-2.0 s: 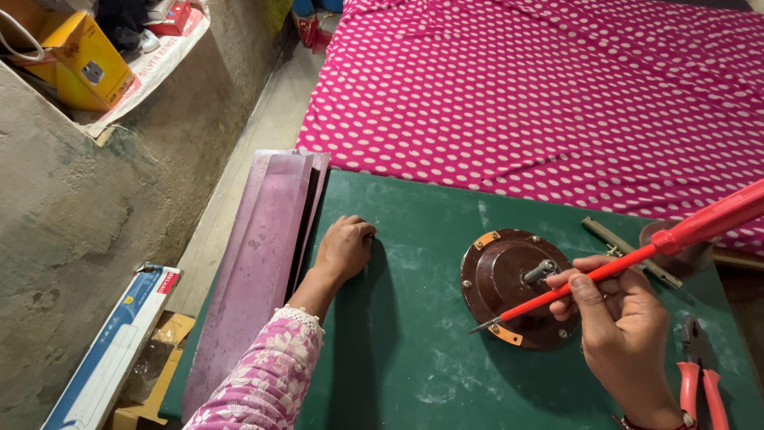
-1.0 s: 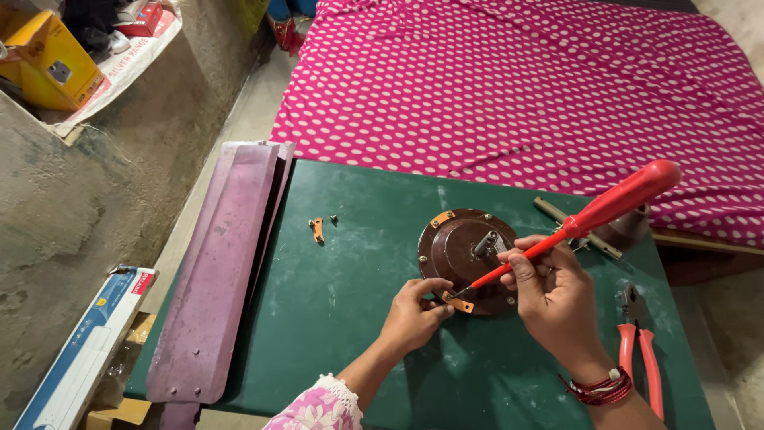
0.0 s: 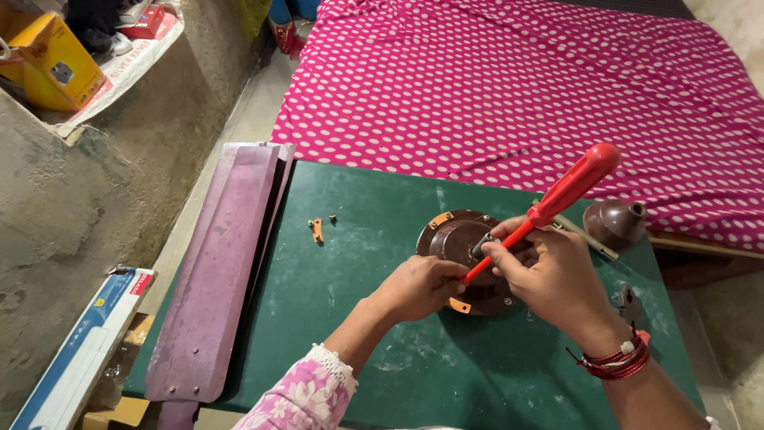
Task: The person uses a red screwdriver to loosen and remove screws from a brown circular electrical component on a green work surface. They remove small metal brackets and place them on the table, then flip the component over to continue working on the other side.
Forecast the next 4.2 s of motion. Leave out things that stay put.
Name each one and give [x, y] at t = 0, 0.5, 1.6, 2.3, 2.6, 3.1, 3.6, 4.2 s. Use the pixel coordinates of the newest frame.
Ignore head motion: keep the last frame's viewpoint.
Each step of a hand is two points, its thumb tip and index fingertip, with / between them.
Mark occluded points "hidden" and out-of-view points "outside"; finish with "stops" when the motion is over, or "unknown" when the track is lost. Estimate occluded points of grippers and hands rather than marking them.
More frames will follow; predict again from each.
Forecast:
red screwdriver: [537, 217] [539, 221] [547, 238] [531, 237] [536, 237] [538, 243] stops
left hand: [420, 206]/[416, 184] [401, 193]/[399, 162] [396, 227]/[385, 217] [430, 205]/[421, 189] [428, 210]/[423, 190] [430, 210]/[423, 190] [413, 253]/[391, 241] [418, 256]/[396, 241]
right hand: [539, 172]/[545, 155] [528, 181]/[553, 156] [542, 147]/[538, 130] [590, 115]/[590, 83] [621, 75]/[657, 30] [635, 66]/[631, 23] [663, 60]/[613, 39] [633, 88]/[618, 53]

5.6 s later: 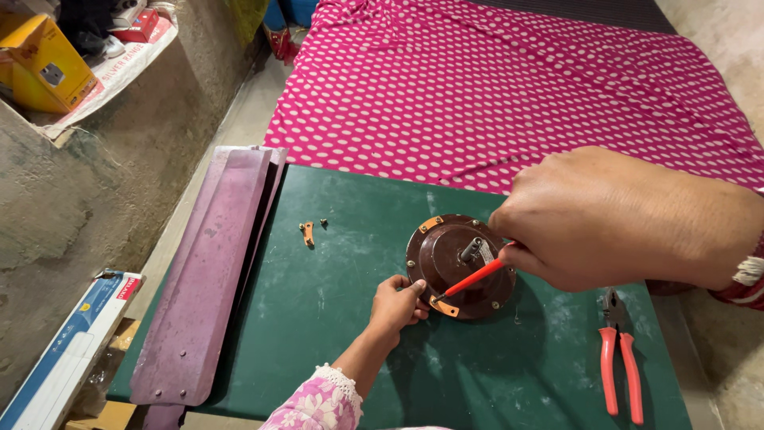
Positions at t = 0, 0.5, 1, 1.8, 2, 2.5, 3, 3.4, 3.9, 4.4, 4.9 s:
red screwdriver: [499, 262] [488, 271] [492, 264] [490, 265] [499, 253] [503, 255] [513, 246] [508, 236] [505, 229] stops
left hand: [426, 262]/[395, 247] [412, 257]/[386, 243] [412, 252]/[385, 243] [422, 252]/[399, 242] [420, 252]/[389, 240] [401, 255]/[378, 250] [409, 262]/[390, 252] [417, 214]/[396, 200] [428, 203]/[426, 181] [422, 204]/[422, 176] [413, 203]/[419, 178]
right hand: [595, 95]/[579, 58] [576, 110]/[573, 72] [588, 78]/[561, 51] [556, 117]/[569, 79] [571, 103]/[565, 72] [601, 80]/[571, 54] [596, 90]/[573, 59] [575, 110]/[586, 72] [589, 117]/[584, 83] [584, 119]/[586, 89] [558, 138]/[578, 112]

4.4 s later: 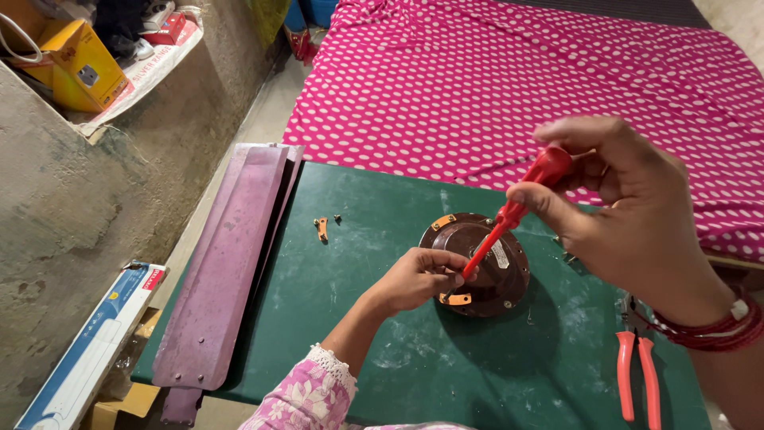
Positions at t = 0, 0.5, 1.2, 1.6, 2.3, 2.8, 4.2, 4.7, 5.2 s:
red screwdriver: [510, 215] [512, 215] [512, 219] [506, 215] [504, 215] [507, 208] [508, 203] [515, 205] [502, 199]
left hand: [433, 197]/[431, 168] [424, 196]/[428, 170] [425, 203]/[425, 170] [419, 195]/[424, 163] [413, 208]/[424, 174] [418, 197]/[424, 169] [422, 197]/[427, 169] [423, 195]/[419, 168] [413, 192]/[424, 162]
right hand: [595, 106]/[593, 73] [569, 127]/[586, 98] [568, 119]/[559, 87] [533, 136]/[558, 112] [514, 168]/[535, 141] [497, 186]/[526, 165] [494, 194]/[517, 164] [506, 184]/[520, 161] [510, 192]/[517, 169]

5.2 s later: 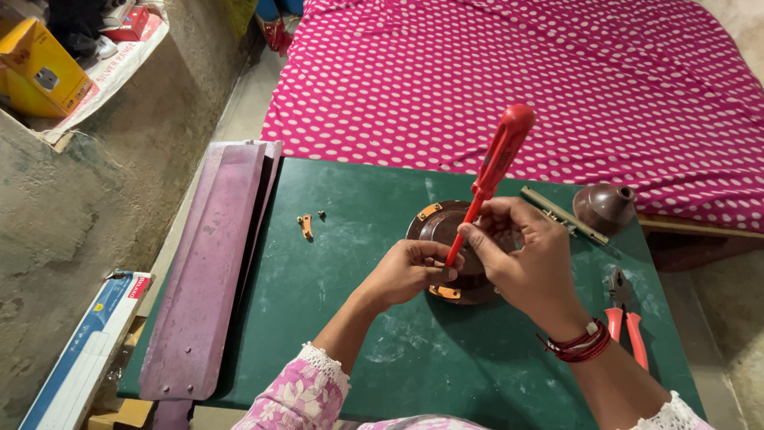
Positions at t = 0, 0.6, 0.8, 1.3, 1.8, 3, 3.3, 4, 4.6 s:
red screwdriver: [482, 191] [487, 195] [494, 192] [501, 190] [487, 190] [561, 199] [575, 201] [570, 208] [542, 214]
left hand: [392, 189]/[400, 159] [403, 188]/[400, 161] [398, 185]/[394, 157] [413, 192]/[412, 166] [423, 192]/[418, 163] [402, 305]/[393, 286] [403, 278]/[391, 259] [333, 230]/[331, 218] [307, 201]/[272, 186]
right hand: [491, 183]/[495, 161] [489, 182]/[500, 157] [476, 189]/[501, 165] [496, 174]/[506, 150] [490, 184]/[510, 154] [563, 176]/[563, 157] [569, 180]/[578, 164] [565, 190]/[561, 171] [524, 204]/[541, 179]

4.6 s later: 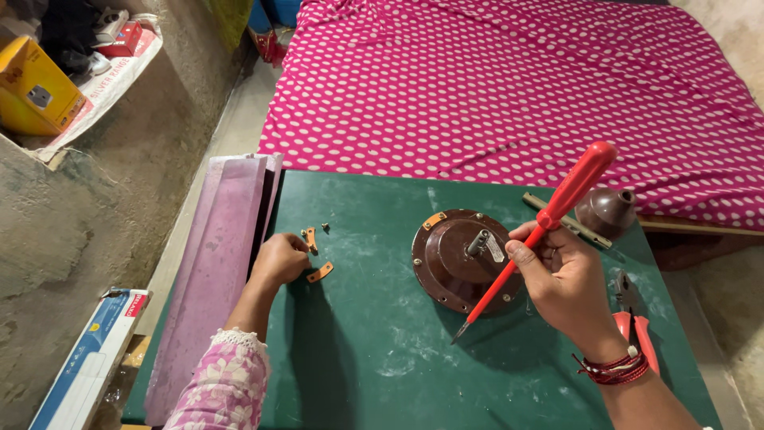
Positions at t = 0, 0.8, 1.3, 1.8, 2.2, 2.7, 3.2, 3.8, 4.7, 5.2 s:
red screwdriver: [547, 222] [546, 217] [542, 219] [543, 227] [552, 228] [577, 218] [591, 219] [587, 226] [593, 218] [600, 245]
left hand: [305, 211]/[270, 198] [312, 219]/[276, 202] [302, 221]/[272, 209] [389, 200]/[363, 183] [374, 207]/[368, 191] [417, 240]/[388, 220] [405, 221]/[385, 201] [386, 210]/[381, 197] [431, 262]/[413, 255] [426, 269]/[403, 259]
right hand: [526, 212]/[546, 188] [527, 210]/[544, 186] [540, 207]/[546, 182] [544, 207]/[555, 184] [547, 212]/[567, 190] [562, 208]/[568, 193] [587, 205]/[584, 183] [576, 211]/[586, 194] [566, 199]/[574, 182] [550, 234]/[571, 213]

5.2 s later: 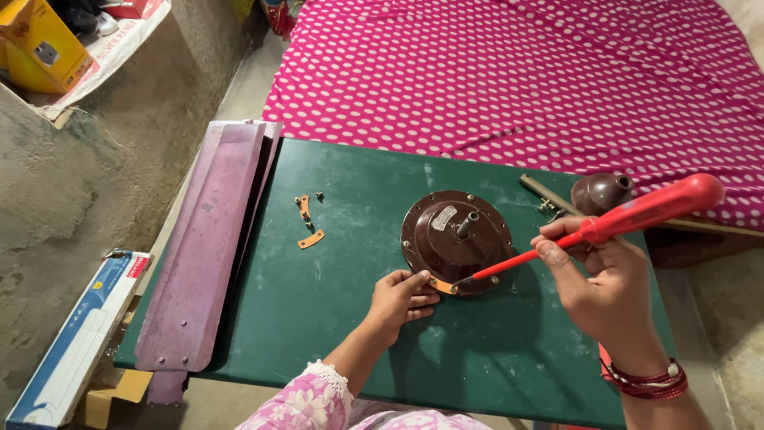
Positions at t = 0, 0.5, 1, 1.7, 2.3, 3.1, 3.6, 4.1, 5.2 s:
red screwdriver: [593, 232] [595, 237] [569, 224] [566, 230] [547, 230] [575, 236] [577, 239] [569, 233] [539, 237]
right hand: [545, 220]/[565, 197] [552, 226]/[570, 205] [563, 189]/[561, 162] [653, 78]/[649, 43] [628, 48]/[599, 14] [650, 85]/[634, 59] [642, 105]/[648, 76] [650, 90]/[632, 62] [620, 62]/[592, 38]

